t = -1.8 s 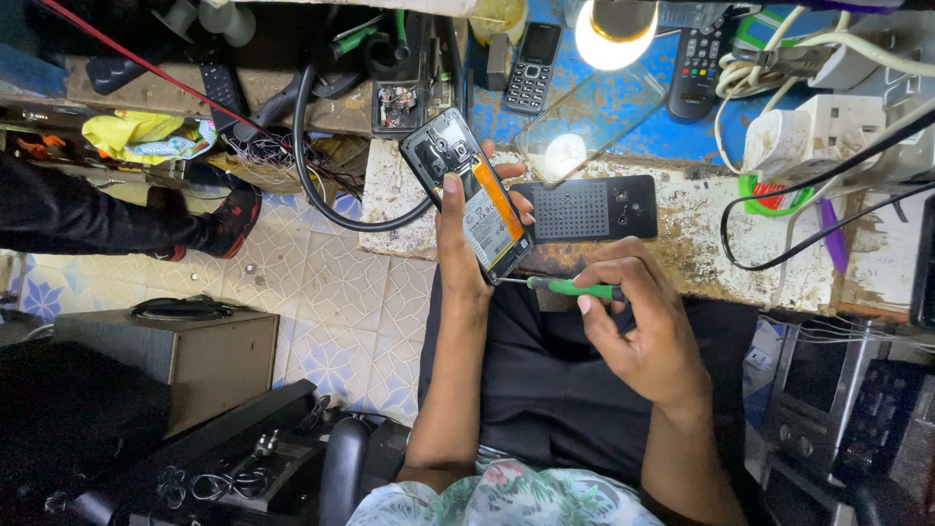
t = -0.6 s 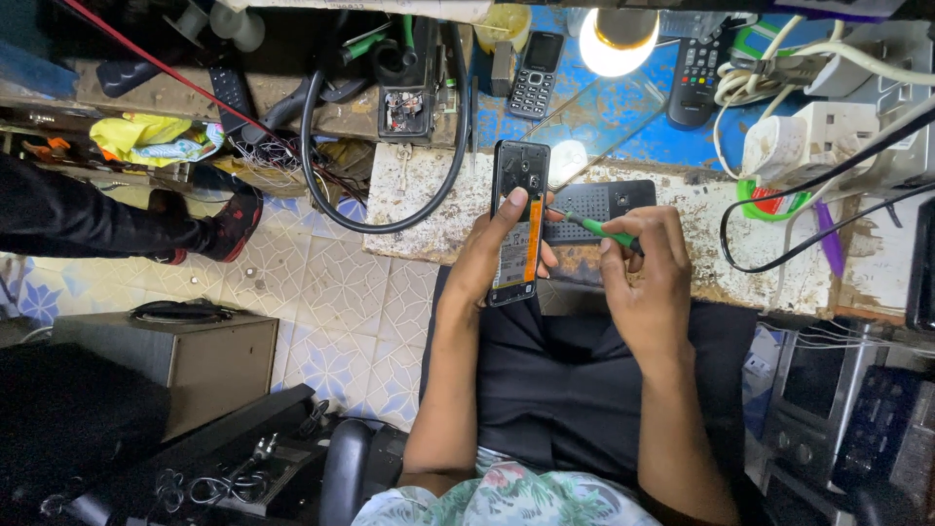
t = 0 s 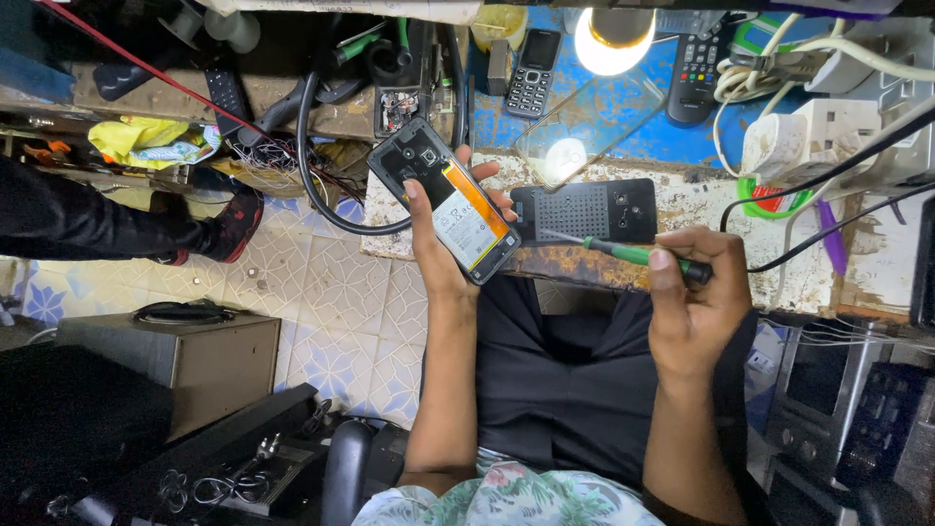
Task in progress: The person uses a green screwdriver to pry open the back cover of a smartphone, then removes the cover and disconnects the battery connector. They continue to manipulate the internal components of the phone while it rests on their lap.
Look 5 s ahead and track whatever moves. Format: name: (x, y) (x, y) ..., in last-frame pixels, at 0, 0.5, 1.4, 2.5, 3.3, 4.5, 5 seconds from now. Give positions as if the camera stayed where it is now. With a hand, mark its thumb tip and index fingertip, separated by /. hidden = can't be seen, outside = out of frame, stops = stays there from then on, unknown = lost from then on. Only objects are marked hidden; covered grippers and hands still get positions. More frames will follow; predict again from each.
green screwdriver: (625, 253) (586, 271) (575, 280) (574, 273) stops
left hand: (409, 185)/(467, 145) (413, 192)/(479, 140) (421, 195)/(476, 139) (425, 192)/(477, 138) (432, 188)/(482, 141) stops
right hand: (671, 250)/(673, 243) (622, 265)/(617, 255) (594, 285)/(571, 281) (598, 269)/(581, 253) (598, 275)/(595, 242) (600, 274)/(592, 257) (596, 275)/(588, 260)

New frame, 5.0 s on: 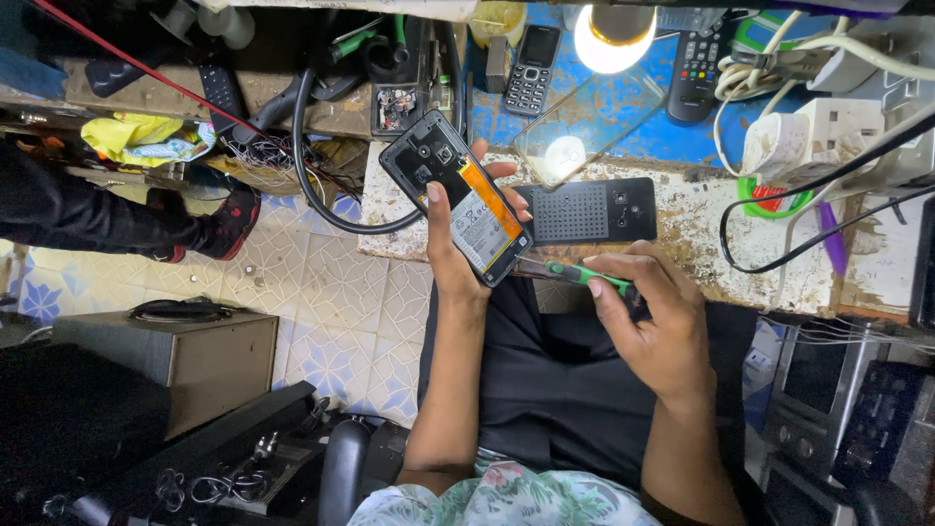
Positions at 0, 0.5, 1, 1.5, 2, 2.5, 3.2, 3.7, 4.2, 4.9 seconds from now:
black smartphone with exposed battery: (456, 199) (456, 198) (464, 196) (462, 197) (459, 197) (455, 199) (503, 224) (487, 221) (491, 226) (462, 234)
green screwdriver: (581, 275) (582, 273) (581, 277) (580, 272) (583, 271) (605, 243) (595, 234) (687, 213) (673, 194) (680, 198)
left hand: (432, 189)/(482, 140) (432, 188)/(482, 139) (447, 193)/(489, 141) (446, 193)/(488, 142) (442, 188)/(485, 140) (440, 182)/(481, 149) (499, 198)/(545, 198) (459, 191)/(523, 171) (433, 200)/(515, 172) (452, 219)/(429, 191)
right hand: (597, 277)/(588, 262) (597, 272)/(589, 257) (591, 281)/(571, 261) (605, 268)/(589, 261) (602, 274)/(594, 247) (625, 253)/(617, 237) (611, 243)/(600, 231) (673, 226)/(671, 195) (640, 252)/(657, 210) (549, 293)/(530, 260)

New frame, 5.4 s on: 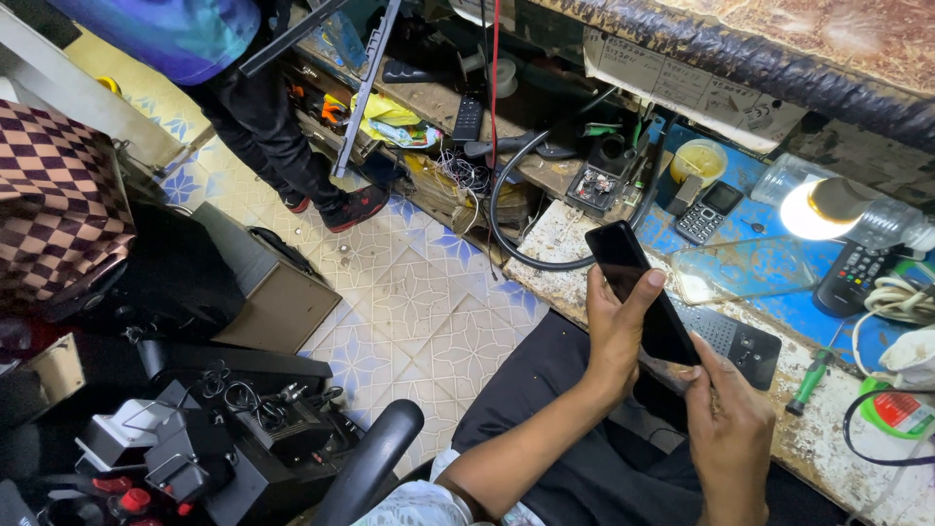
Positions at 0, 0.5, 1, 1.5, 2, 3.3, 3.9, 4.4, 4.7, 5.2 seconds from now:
black smartphone with exposed battery: (643, 294) (639, 292) (641, 291) (651, 287) (649, 286) (719, 315) (760, 357) (757, 362) (755, 362) (748, 364)
left hand: (656, 274)/(630, 258) (657, 271)/(628, 249) (660, 272)/(632, 244) (672, 273)/(641, 247) (686, 278)/(643, 245) (745, 338)/(696, 270) (783, 388)/(749, 311) (769, 394)/(755, 314) (761, 397)/(749, 315) (749, 400)/(750, 317)
right hand: (700, 371)/(693, 336) (699, 367)/(693, 333) (697, 367)/(688, 338) (700, 363)/(693, 340) (697, 369)/(689, 348) (732, 373)/(740, 358) (808, 392)/(852, 364) (829, 397)/(836, 377) (820, 408)/(826, 365) (813, 409)/(815, 370)

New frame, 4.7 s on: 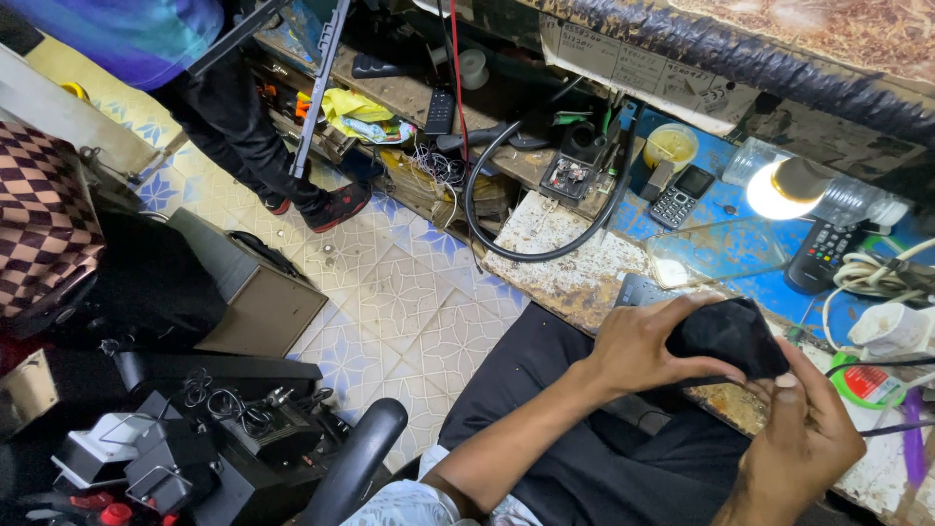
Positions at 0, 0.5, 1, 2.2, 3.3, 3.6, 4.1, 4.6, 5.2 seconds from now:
black smartphone with exposed battery: (723, 343) (717, 345) (702, 354) (644, 282) (635, 283) (637, 286) (640, 282) (636, 276) (654, 286)
left hand: (728, 377)/(716, 297) (718, 380)/(716, 299) (704, 387)/(714, 312) (619, 250)/(644, 259) (620, 267)/(623, 242) (628, 268)/(629, 248) (652, 269)/(623, 238) (682, 282)/(627, 238) (710, 307)/(649, 220)
right hand: (787, 385)/(792, 343) (780, 386)/(782, 348) (752, 387)/(750, 356) (691, 344)/(695, 313) (700, 347)/(706, 327) (697, 351)/(703, 331) (691, 346)/(690, 330) (687, 346)/(685, 324) (681, 346)/(682, 331)

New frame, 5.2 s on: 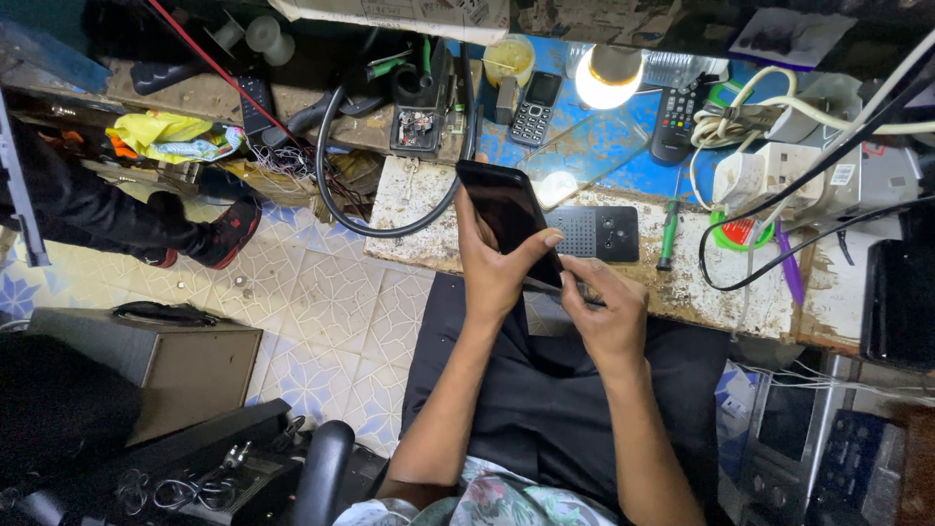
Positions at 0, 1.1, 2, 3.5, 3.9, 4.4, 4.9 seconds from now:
black smartphone with exposed battery: (511, 224) (533, 230) (553, 245) (597, 220) (505, 261) (488, 268) (486, 272)
left hand: (562, 229)/(480, 158) (553, 222)/(493, 159) (582, 258)/(524, 175) (515, 216)/(525, 197) (474, 219)/(551, 210) (444, 231)/(538, 191) (444, 247)/(533, 200)
right hand: (562, 270)/(556, 257) (575, 251)/(572, 234) (609, 248)/(606, 223) (679, 284)/(686, 241) (543, 336)/(539, 322) (535, 365)/(543, 351) (545, 373)/(557, 359)

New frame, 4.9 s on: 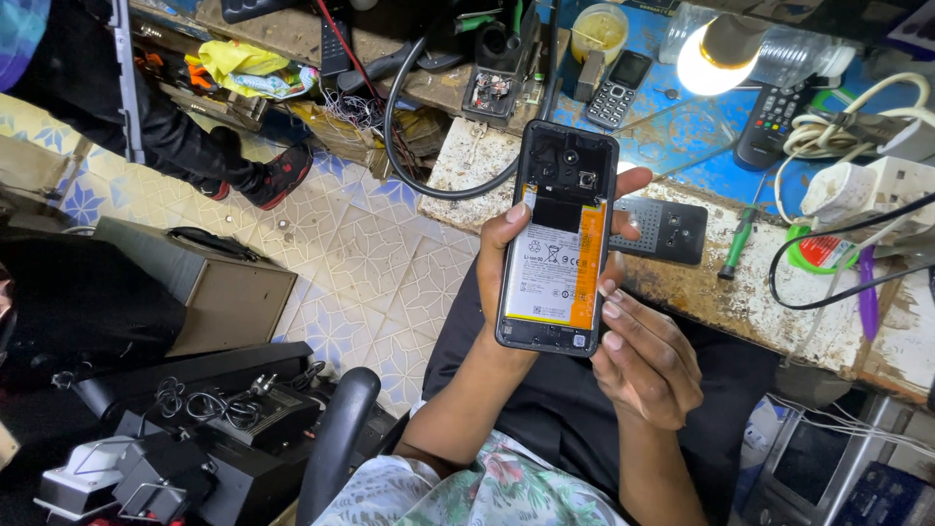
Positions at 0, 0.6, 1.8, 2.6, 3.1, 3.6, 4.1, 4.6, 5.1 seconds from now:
black smartphone with exposed battery: (557, 238) (551, 235) (510, 217) (523, 211) (524, 207) (520, 209) (538, 212) (583, 198) (596, 213)
left hand: (521, 204)/(620, 171) (524, 199)/(619, 186) (512, 193)/(472, 165) (533, 191)/(455, 160) (491, 186)/(461, 155) (503, 193)/(446, 147) (562, 228)/(473, 141) (638, 213)/(532, 124) (645, 254)/(564, 133)
right hand: (597, 351)/(613, 338) (580, 319)/(563, 327) (564, 287)/(564, 267) (590, 283)/(584, 259) (596, 276)/(589, 258) (593, 278)/(582, 258) (597, 279)/(592, 262) (622, 264)/(618, 237) (648, 266)/(638, 233)

